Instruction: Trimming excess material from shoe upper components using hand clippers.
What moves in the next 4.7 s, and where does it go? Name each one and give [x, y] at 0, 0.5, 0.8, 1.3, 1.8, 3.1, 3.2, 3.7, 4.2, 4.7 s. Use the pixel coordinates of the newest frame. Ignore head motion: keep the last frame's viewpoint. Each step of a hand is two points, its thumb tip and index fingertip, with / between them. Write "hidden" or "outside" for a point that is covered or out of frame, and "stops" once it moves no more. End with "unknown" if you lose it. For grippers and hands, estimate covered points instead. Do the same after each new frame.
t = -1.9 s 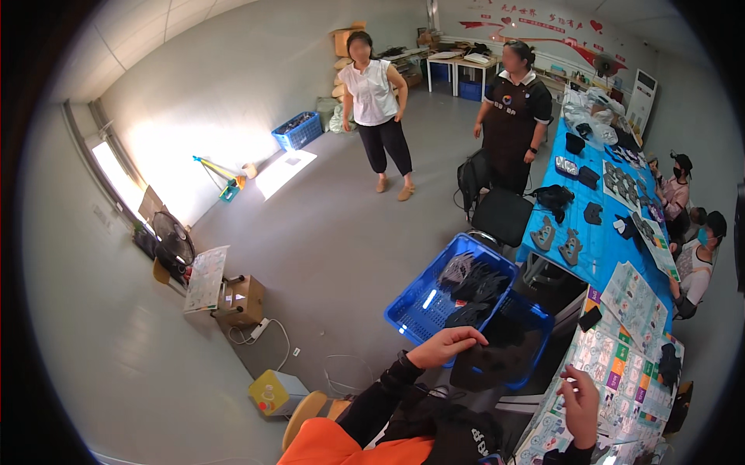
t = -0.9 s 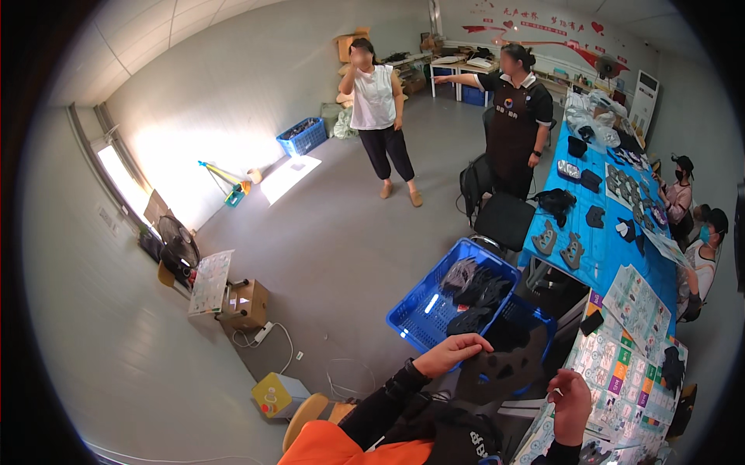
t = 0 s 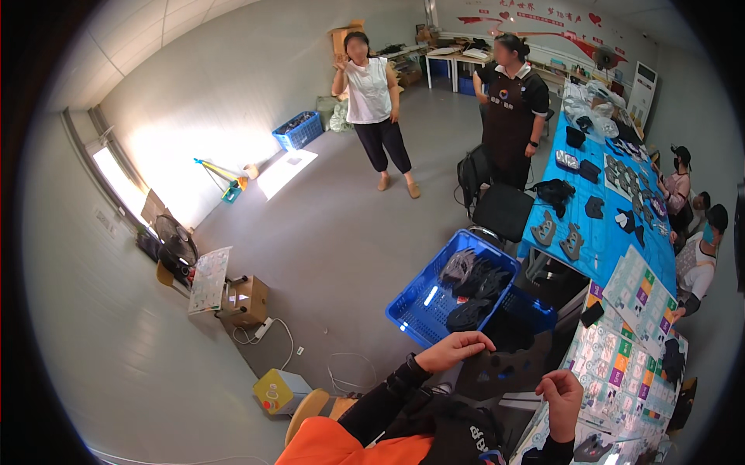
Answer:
dark gray shoe upper piece with cutouts: [504, 370] [502, 372] [502, 376] [499, 380] [511, 374] [519, 364] [520, 365] [519, 369] stops
left hand: [484, 347]/[493, 349] [483, 350]/[492, 353] [483, 352]/[491, 355] [483, 353]/[490, 356] [473, 226]/[463, 205] [493, 350]/[496, 351] [493, 350]/[497, 351] [493, 354]/[494, 357] stops

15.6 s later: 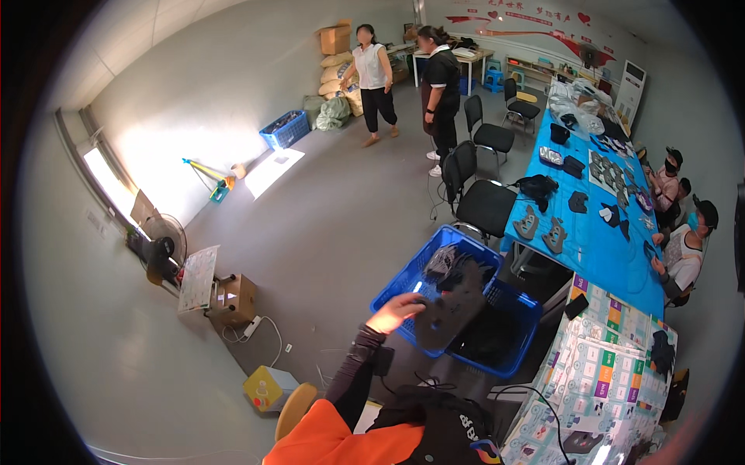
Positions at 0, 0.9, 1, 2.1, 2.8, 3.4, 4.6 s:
dark gray shoe upper piece with cutouts: [452, 308] [459, 315] [477, 327] [478, 335] [391, 266] [412, 287] [481, 350]
left hand: [422, 307]/[429, 305] [428, 312]/[436, 310] [446, 318]/[453, 315] [453, 327]/[458, 324] [393, 278]/[400, 276] [399, 301]/[408, 296] [457, 333]/[467, 333]

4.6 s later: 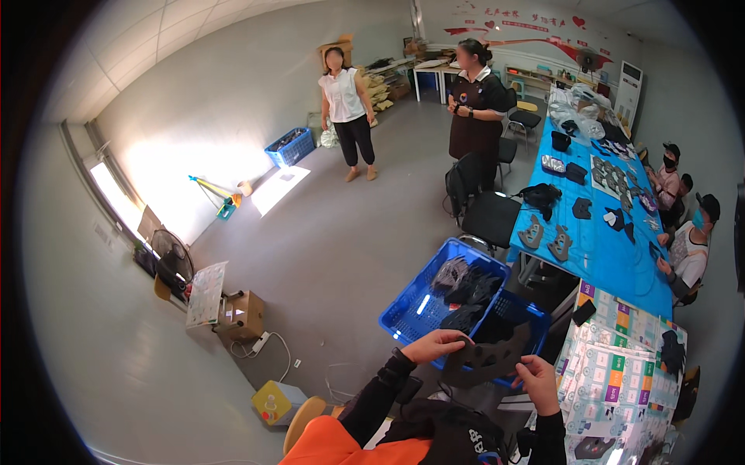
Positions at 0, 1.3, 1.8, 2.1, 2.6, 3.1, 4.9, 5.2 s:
dark gray shoe upper piece with cutouts: [488, 360] [484, 353] [494, 369] [499, 371] [502, 368] [515, 343] [484, 344] [485, 345]
left hand: [463, 344]/[473, 344] [461, 337]/[469, 339] [477, 349]/[484, 350] [485, 353]/[494, 351] [490, 346]/[500, 346] [494, 326]/[503, 324] [463, 329]/[471, 327] [464, 329]/[472, 328]
right hand: [520, 366]/[519, 361] [638, 364]/[633, 342] [529, 375]/[525, 371] [531, 375]/[529, 375] [530, 381]/[532, 380] unknown

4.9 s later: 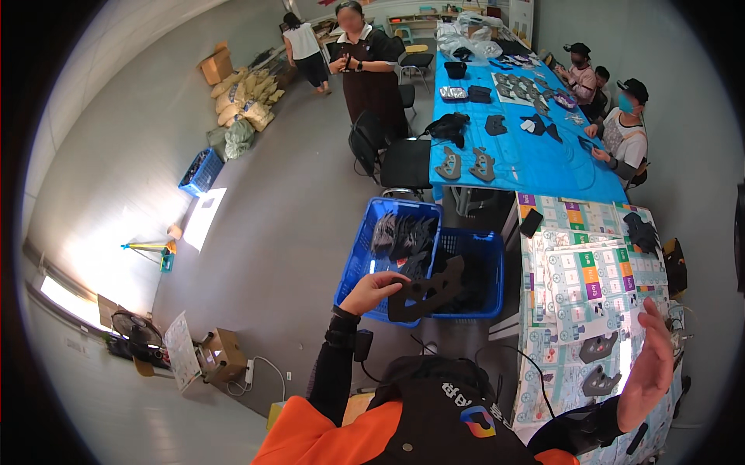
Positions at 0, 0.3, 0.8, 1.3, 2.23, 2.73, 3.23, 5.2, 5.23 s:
dark gray shoe upper piece with cutouts: [428, 293] [430, 294] [432, 296] [430, 300] [374, 347] [374, 334] [370, 322] [491, 346] [497, 351]
left hand: [400, 286]/[408, 281] [402, 286]/[410, 282] [405, 290]/[413, 286] [402, 292]/[410, 289] [363, 343]/[361, 342] [365, 329]/[361, 327] [365, 330]/[362, 321] [485, 331]/[488, 330] [496, 337]/[498, 336]
right hand: [634, 390]/[654, 321] [616, 393]/[630, 331] [680, 306]/[704, 294] [641, 299]/[635, 299] [512, 391]/[536, 383] [522, 381]/[536, 381] [513, 382]/[530, 379] outside outside

